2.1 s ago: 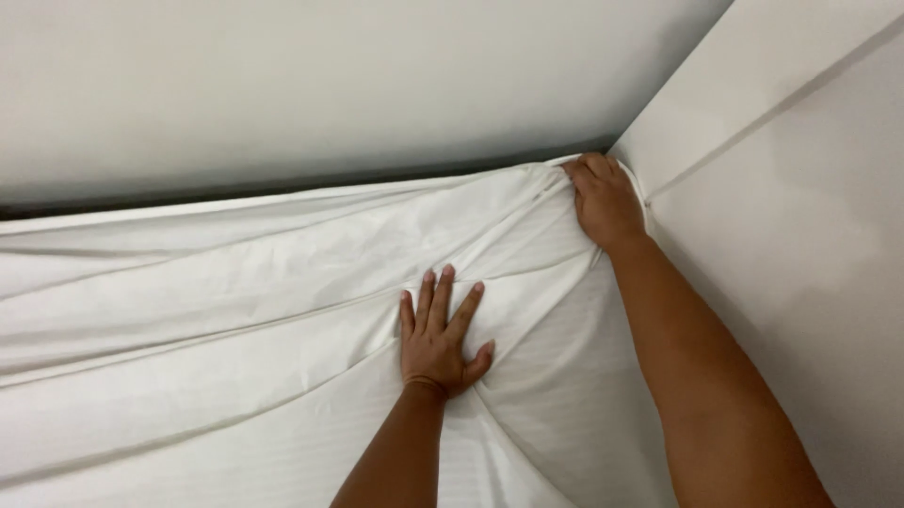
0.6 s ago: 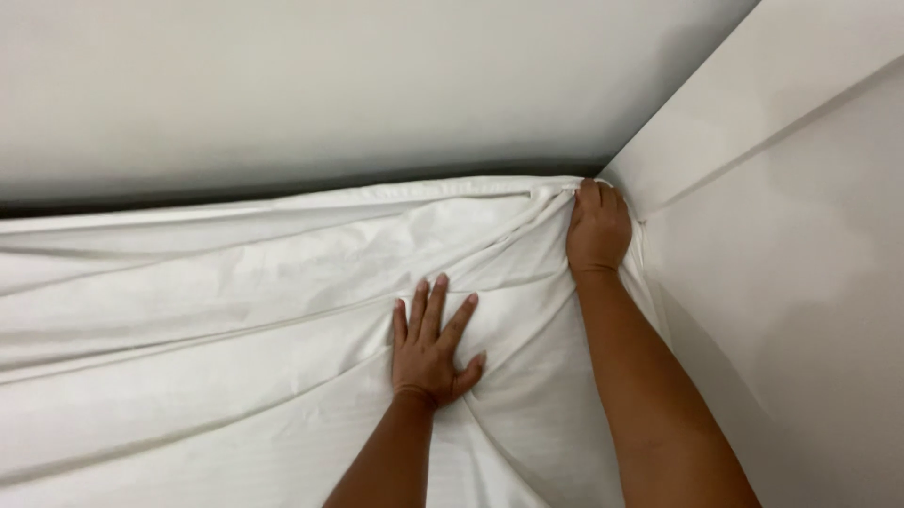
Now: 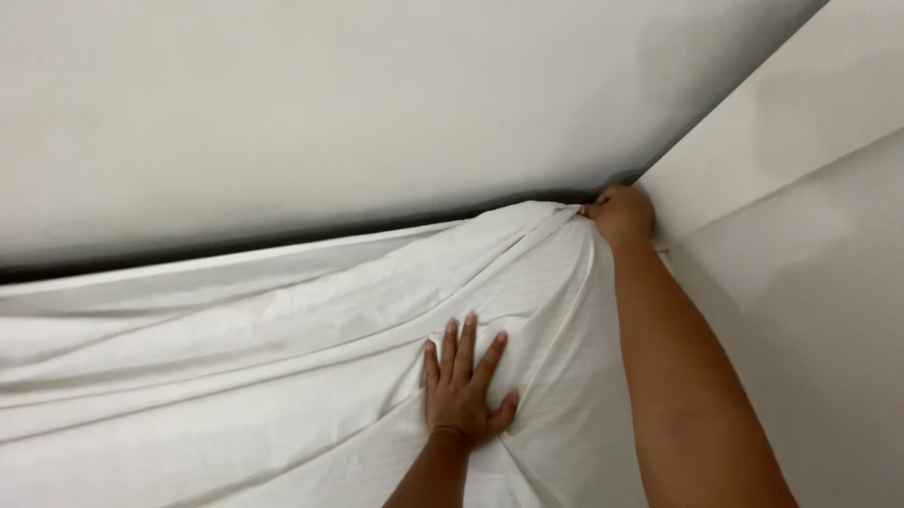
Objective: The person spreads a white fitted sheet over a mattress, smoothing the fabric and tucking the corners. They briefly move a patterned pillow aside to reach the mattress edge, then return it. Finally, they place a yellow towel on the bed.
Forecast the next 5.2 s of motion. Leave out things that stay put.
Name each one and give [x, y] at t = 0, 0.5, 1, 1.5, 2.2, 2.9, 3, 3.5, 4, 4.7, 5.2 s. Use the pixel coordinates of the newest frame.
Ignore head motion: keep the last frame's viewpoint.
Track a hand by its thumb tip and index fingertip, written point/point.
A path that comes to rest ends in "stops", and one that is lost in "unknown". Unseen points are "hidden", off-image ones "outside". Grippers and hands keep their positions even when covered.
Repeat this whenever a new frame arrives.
white fitted sheet: [339, 374] [342, 372] [368, 361] [359, 352] [366, 350] [378, 346] [376, 345] [364, 350] [326, 376] [272, 389] [275, 389]
left hand: [512, 390]/[501, 330] [507, 379]/[493, 321] [497, 375]/[486, 320] [494, 374]/[490, 318] [502, 371]/[500, 317] [500, 353]/[497, 301] [497, 352]/[495, 300] [493, 353]/[492, 301] [490, 350]/[484, 299] [412, 240]/[401, 217] [412, 228]/[409, 231]
right hand: [584, 201]/[594, 203] [574, 217]/[579, 212] [585, 204]/[592, 203] [588, 195]/[593, 198] [559, 201]/[574, 213] [619, 277]/[649, 258] [617, 279]/[645, 260] [612, 255]/[636, 248] [580, 279]/[615, 251] [548, 304]/[580, 268] [549, 326]/[576, 290]

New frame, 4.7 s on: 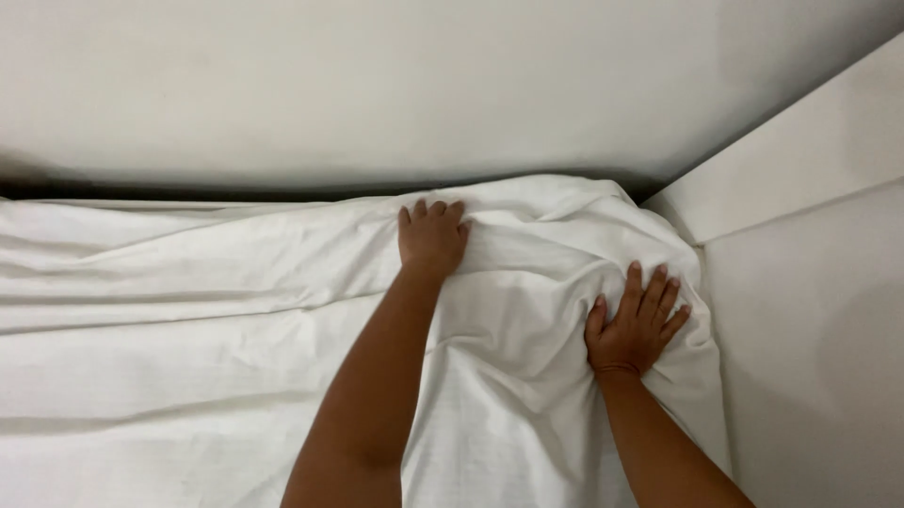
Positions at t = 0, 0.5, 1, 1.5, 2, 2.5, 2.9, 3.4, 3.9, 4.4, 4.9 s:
white fitted sheet: [325, 346] [324, 349] [343, 353] [352, 340] [309, 338] [366, 334] [373, 330] [369, 338] [371, 324] [366, 322] [377, 314]
left hand: [469, 220]/[460, 196] [466, 210]/[463, 213] [307, 210]/[283, 197] [316, 184]/[293, 161] [512, 214]/[506, 198] [576, 187]/[577, 172] [490, 290]/[470, 257] [480, 302]/[454, 257] [485, 295]/[459, 250] [483, 292]/[454, 248] [482, 288]/[456, 245]
right hand: [600, 297]/[639, 264] [599, 320]/[632, 287] [606, 312]/[640, 283] [605, 313]/[640, 285] [605, 305]/[638, 274] [602, 299]/[636, 267] [604, 287]/[642, 255] [620, 277]/[674, 242] [645, 215]/[660, 220] [657, 222]/[670, 207] [571, 375]/[608, 333]

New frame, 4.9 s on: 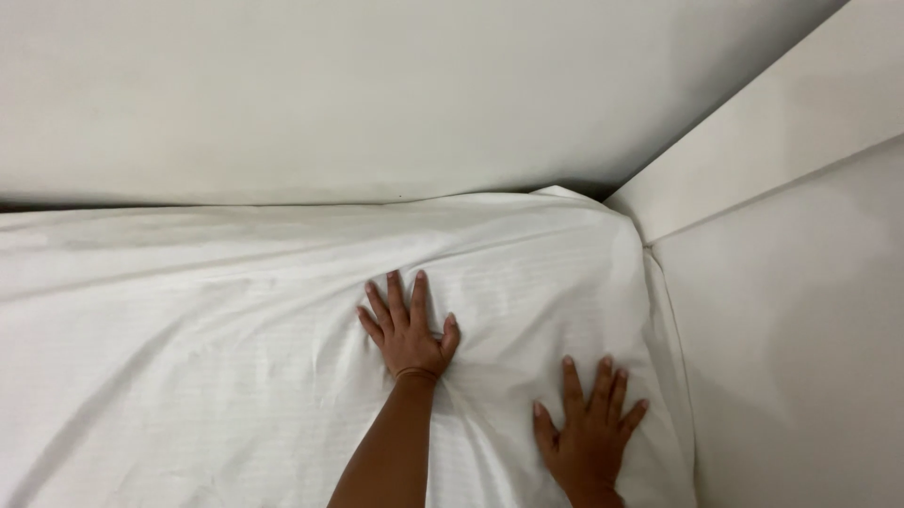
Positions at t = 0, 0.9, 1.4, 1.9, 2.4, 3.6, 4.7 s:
white fitted sheet: [339, 353] [347, 344] [341, 359] [367, 353] [422, 353] [410, 367] [375, 335]
left hand: [447, 314]/[419, 273] [452, 312]/[422, 271] [447, 297]/[416, 257] [442, 291]/[412, 251] [431, 267]/[409, 230] [462, 449]/[439, 396] [459, 452]/[433, 400]
right hand: [537, 404]/[572, 361] [543, 394]/[576, 354] [534, 375]/[565, 338] [524, 369]/[556, 332] [530, 344]/[560, 307] [589, 350]/[625, 327] [574, 313]/[614, 309]

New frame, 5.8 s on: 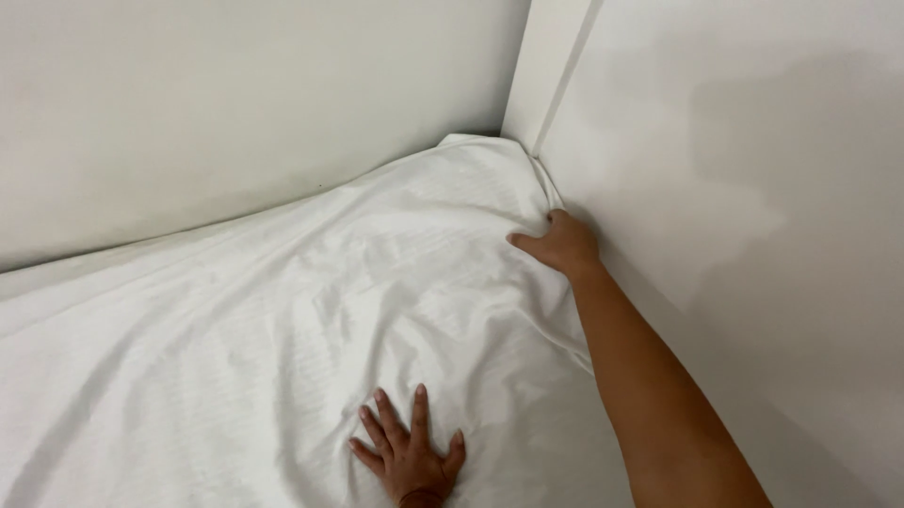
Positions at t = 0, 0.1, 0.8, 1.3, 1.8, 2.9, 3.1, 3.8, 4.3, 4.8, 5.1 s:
white fitted sheet: [339, 339] [335, 341] [329, 357] [337, 372] [377, 393] [377, 441] [376, 449] [360, 400] [363, 379] [390, 394] [393, 407]
left hand: [460, 433]/[419, 389] [458, 433]/[418, 387] [457, 425]/[418, 378] [454, 413]/[414, 370] outside/[469, 474] outside/[448, 493] outside/[443, 486] [477, 492]/[446, 449] [479, 489]/[448, 443] [476, 459]/[446, 419] [484, 464]/[450, 422]
right hand: [510, 236]/[552, 211] [510, 239]/[551, 218] [493, 315]/[528, 267] [539, 490]/[573, 440] [551, 472]/[582, 422] [528, 451]/[558, 403] [550, 430]/[581, 387] [576, 342]/[593, 309] [564, 333]/[611, 301] outside outside

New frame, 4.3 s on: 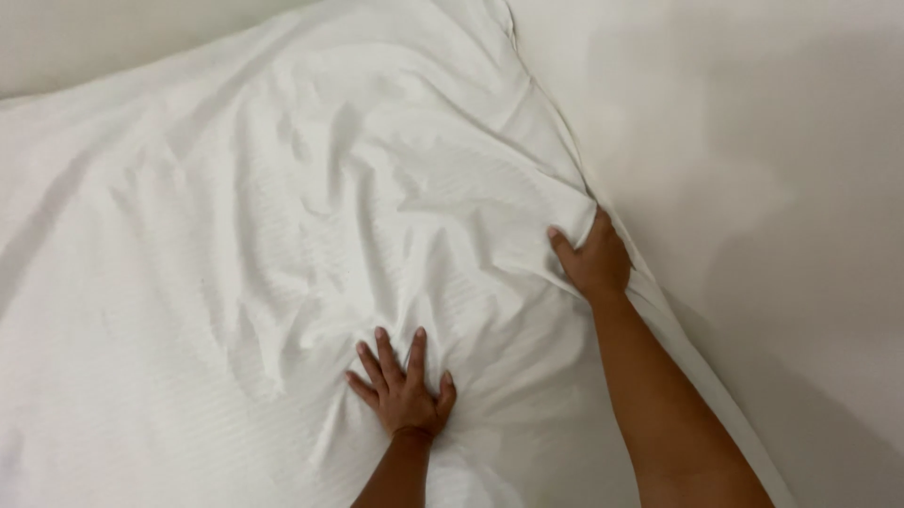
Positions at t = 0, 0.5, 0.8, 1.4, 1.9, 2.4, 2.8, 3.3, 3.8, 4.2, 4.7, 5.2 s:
white fitted sheet: [339, 268] [366, 282] [370, 295] [359, 321] [341, 446] [310, 491] outside outside outside outside outside outside
left hand: [447, 377]/[420, 333] [447, 350]/[420, 309] [454, 356]/[424, 314] [453, 352]/[423, 312] [467, 468]/[427, 434] outside outside outside outside outside outside outside
right hand: [546, 237]/[596, 212] [597, 461]/[648, 435] [594, 480]/[633, 450] [588, 472]/[626, 440] [601, 446]/[640, 406] [580, 367]/[608, 315] outside outside outside outside outside outside

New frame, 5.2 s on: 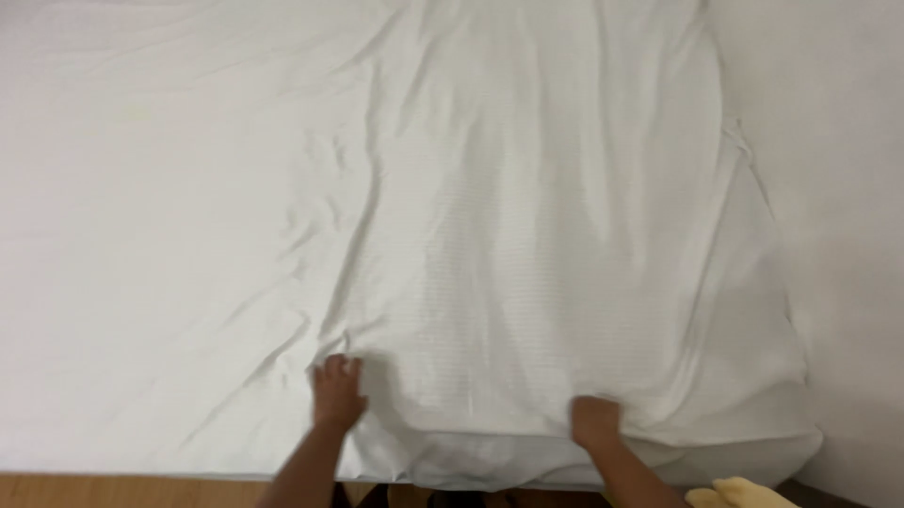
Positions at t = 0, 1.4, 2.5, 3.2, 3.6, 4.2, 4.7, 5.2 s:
white fitted sheet: [381, 233] [340, 248] [250, 255] [335, 243] [385, 206] stops
left hand: [362, 403]/[357, 360] [139, 407]/[119, 406] outside [22, 434]/[25, 427] [190, 384]/[205, 346] [425, 360]/[448, 314] [533, 357]/[570, 308] [577, 422]/[631, 379]
right hand: [578, 420]/[581, 417] [321, 463]/[318, 455] [71, 480]/[76, 477] [143, 447]/[159, 419] [304, 398]/[322, 386] [549, 351]/[560, 343] [664, 371]/[689, 351] outside

